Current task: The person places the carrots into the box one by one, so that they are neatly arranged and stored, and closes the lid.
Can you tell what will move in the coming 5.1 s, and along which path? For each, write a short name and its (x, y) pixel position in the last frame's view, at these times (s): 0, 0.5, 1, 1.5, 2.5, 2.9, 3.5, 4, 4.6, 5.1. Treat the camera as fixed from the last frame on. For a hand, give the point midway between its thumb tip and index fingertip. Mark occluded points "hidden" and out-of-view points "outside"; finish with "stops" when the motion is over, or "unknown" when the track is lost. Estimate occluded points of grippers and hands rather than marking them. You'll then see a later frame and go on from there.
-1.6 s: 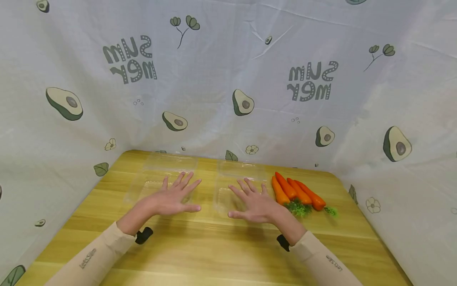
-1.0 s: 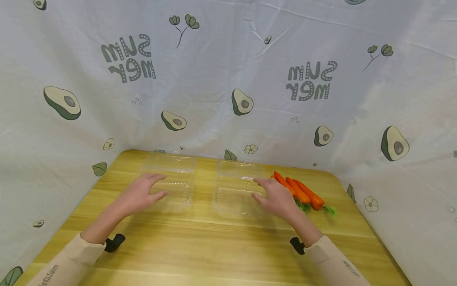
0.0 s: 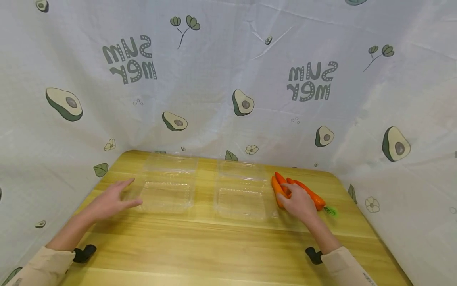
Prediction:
light orange carrot: (277, 189) (277, 189) (279, 190) (280, 191) (279, 180) (268, 171) (241, 165) (222, 164) (202, 165) (187, 169)
right hand: (289, 190) (292, 195) (292, 201) (291, 201) (291, 191) (281, 181) (255, 174) (238, 173) (218, 171) (205, 173)

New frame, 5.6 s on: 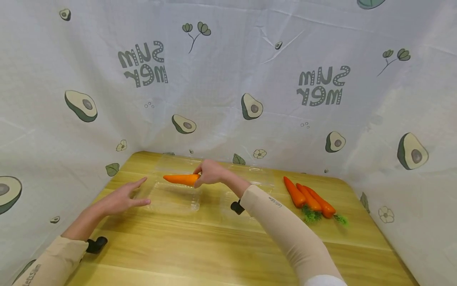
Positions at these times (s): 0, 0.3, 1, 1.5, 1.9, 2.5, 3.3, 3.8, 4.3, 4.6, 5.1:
light orange carrot: (183, 180) (180, 182) (178, 187) stops
right hand: (200, 184) (197, 186) (198, 192) (200, 193) (196, 192) (200, 183) (230, 178) (257, 179) (281, 181) (294, 185) (304, 190)

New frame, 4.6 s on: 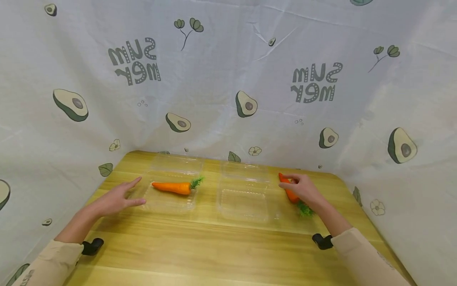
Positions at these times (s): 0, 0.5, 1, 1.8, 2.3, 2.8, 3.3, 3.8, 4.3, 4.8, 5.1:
dark orange carrot: (291, 193) (291, 193) (291, 193) (288, 189) (288, 188) (286, 184) (278, 177) (264, 170) (247, 168) (227, 169) (215, 171)
right hand: (289, 181) (299, 186) (304, 193) (306, 202) (306, 200) (304, 197) (296, 185) (280, 179) (265, 175) (245, 175) (233, 176)

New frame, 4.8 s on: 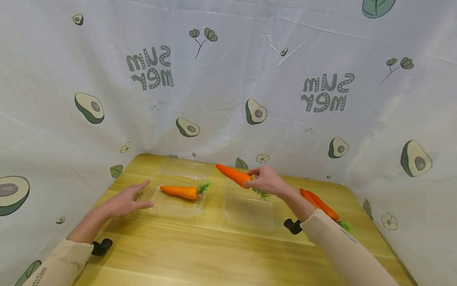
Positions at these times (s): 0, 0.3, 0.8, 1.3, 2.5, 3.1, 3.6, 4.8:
dark orange carrot: (236, 176) (223, 178) (205, 181) (190, 190) (173, 200) stops
right hand: (253, 182) (240, 183) (223, 186) (208, 192) (194, 205) (195, 205) (199, 180) (215, 178)

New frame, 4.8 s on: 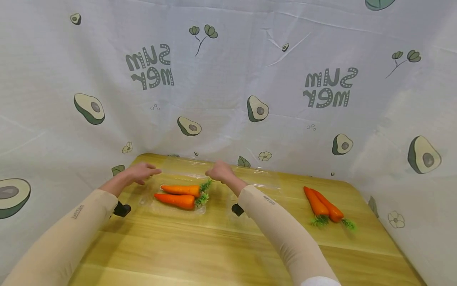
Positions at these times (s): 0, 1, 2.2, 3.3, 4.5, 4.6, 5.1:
clear plastic box with hinged lid: (181, 187) (180, 186) (180, 180) (176, 182) (172, 189) stops
left hand: (165, 170) (169, 170) (165, 165) (160, 159) (152, 173) (152, 175) (153, 180)
right hand: (218, 177) (217, 179) (222, 174) (216, 169) (213, 183) (213, 184) (213, 187)

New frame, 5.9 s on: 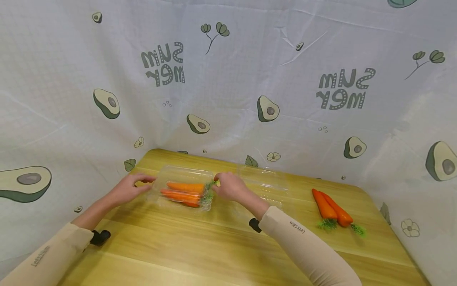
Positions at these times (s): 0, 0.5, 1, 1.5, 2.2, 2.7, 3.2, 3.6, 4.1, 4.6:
left hand: (161, 183) (158, 191) (156, 201) (157, 201) (157, 201) (157, 200) (153, 191) (173, 183) (222, 197) (244, 203)
right hand: (221, 186) (220, 187) (221, 203) (216, 210) (213, 213) (217, 208) (218, 208) (239, 195) (270, 191) (294, 195)

